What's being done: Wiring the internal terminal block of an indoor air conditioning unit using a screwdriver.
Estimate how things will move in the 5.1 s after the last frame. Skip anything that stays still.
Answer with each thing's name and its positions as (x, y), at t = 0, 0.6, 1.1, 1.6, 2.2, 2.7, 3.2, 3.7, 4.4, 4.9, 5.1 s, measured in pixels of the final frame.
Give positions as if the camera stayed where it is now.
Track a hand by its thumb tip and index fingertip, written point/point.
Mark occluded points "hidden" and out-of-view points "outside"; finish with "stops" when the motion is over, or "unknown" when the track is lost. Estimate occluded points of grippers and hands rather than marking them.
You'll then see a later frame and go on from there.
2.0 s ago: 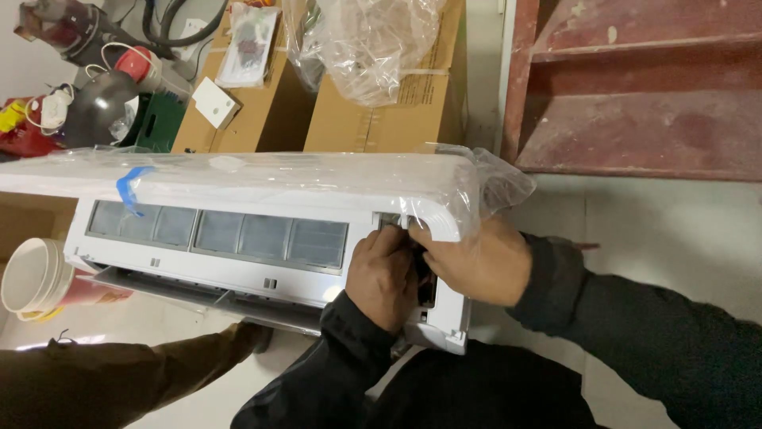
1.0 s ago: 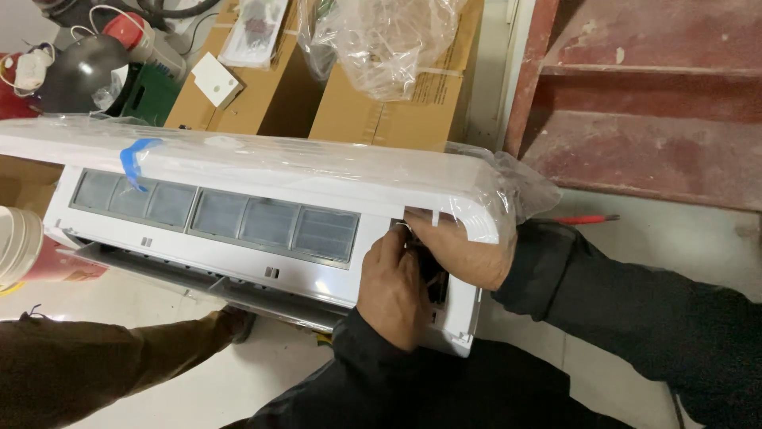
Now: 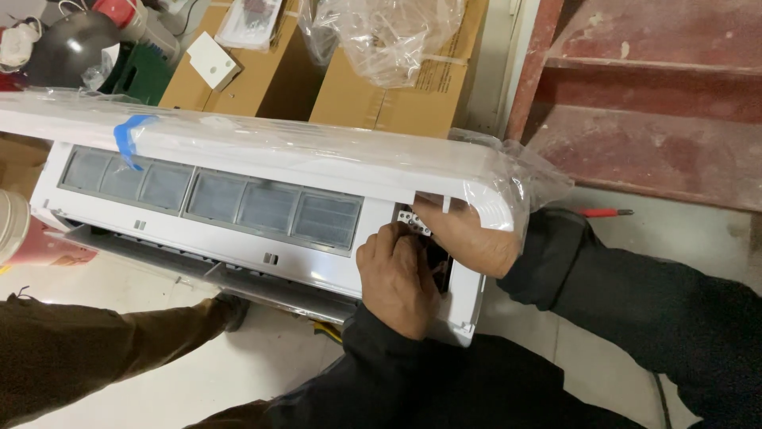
left hand: (422, 256)/(421, 242) (425, 257)/(424, 249) (428, 255)/(426, 250) (423, 246)/(423, 237) (426, 244)/(425, 223) (427, 267)/(424, 248) (432, 260)/(428, 252) (427, 261)/(426, 255) (423, 258)/(423, 256) (431, 260)/(429, 251) (424, 262)/(424, 256)
right hand: (443, 203)/(425, 180) (451, 200)/(426, 177) (431, 206)/(407, 187) (413, 205)/(404, 181) (428, 218)/(410, 192) (421, 213)/(403, 184) (435, 228)/(410, 201) (434, 227)/(410, 200) (434, 225)/(403, 196) (436, 217)/(406, 187) (451, 201)/(419, 172)

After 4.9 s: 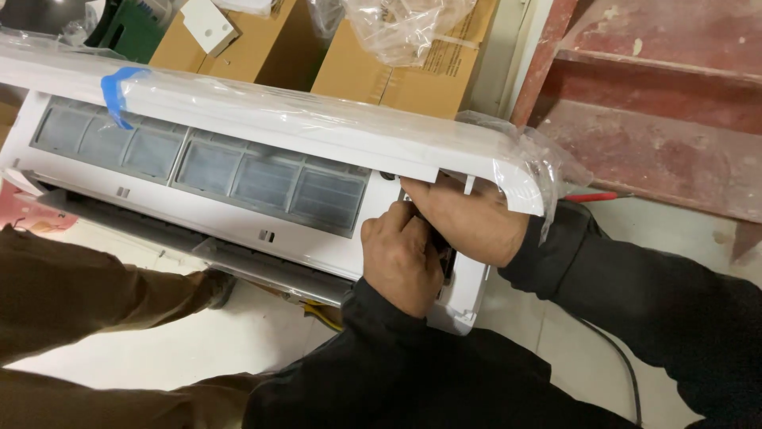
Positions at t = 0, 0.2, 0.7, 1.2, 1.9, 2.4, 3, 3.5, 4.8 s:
yellow-handled screwdriver: hidden hidden (453, 213) (484, 231) (503, 234) (479, 233) (434, 241) (431, 238) (446, 215)
black cable with colored wire ends: hidden hidden hidden (442, 238) (433, 245) (427, 241) (414, 239) (407, 241) (417, 231)
left hand: (434, 242)/(433, 232) (427, 244)/(428, 238) (427, 235)/(430, 229) (433, 245)/(430, 240) (418, 253)/(426, 240) (406, 259)/(412, 232) (404, 267)/(418, 253) (398, 264)/(401, 246) (426, 247)/(422, 232)
right hand: (443, 197)/(413, 164) (458, 182)/(427, 149) (454, 217)/(435, 181) (468, 237)/(449, 204) (468, 243)/(469, 224) (456, 233)/(453, 210) (432, 241)/(432, 235) (424, 240)/(424, 232) (431, 234)/(428, 208)

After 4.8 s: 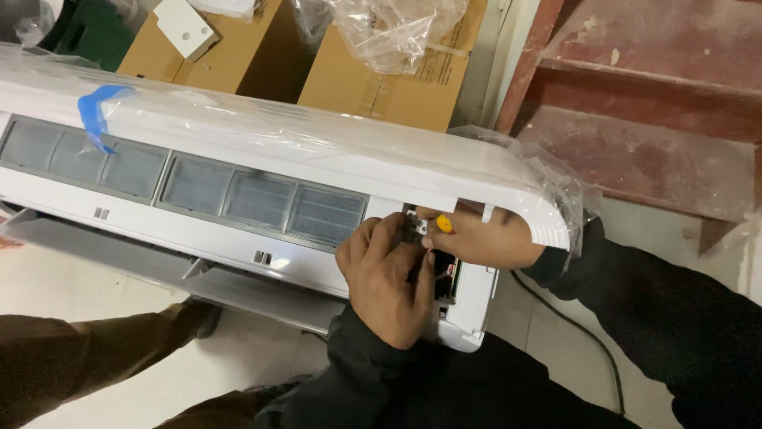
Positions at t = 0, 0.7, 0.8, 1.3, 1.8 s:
yellow-handled screwdriver: (444, 223) (479, 236) (479, 235) (481, 234) (501, 245)
right hand: (429, 243)/(424, 215) (452, 244)/(454, 219) (451, 242)/(454, 218) (453, 241)/(463, 217) (467, 247)/(469, 230)

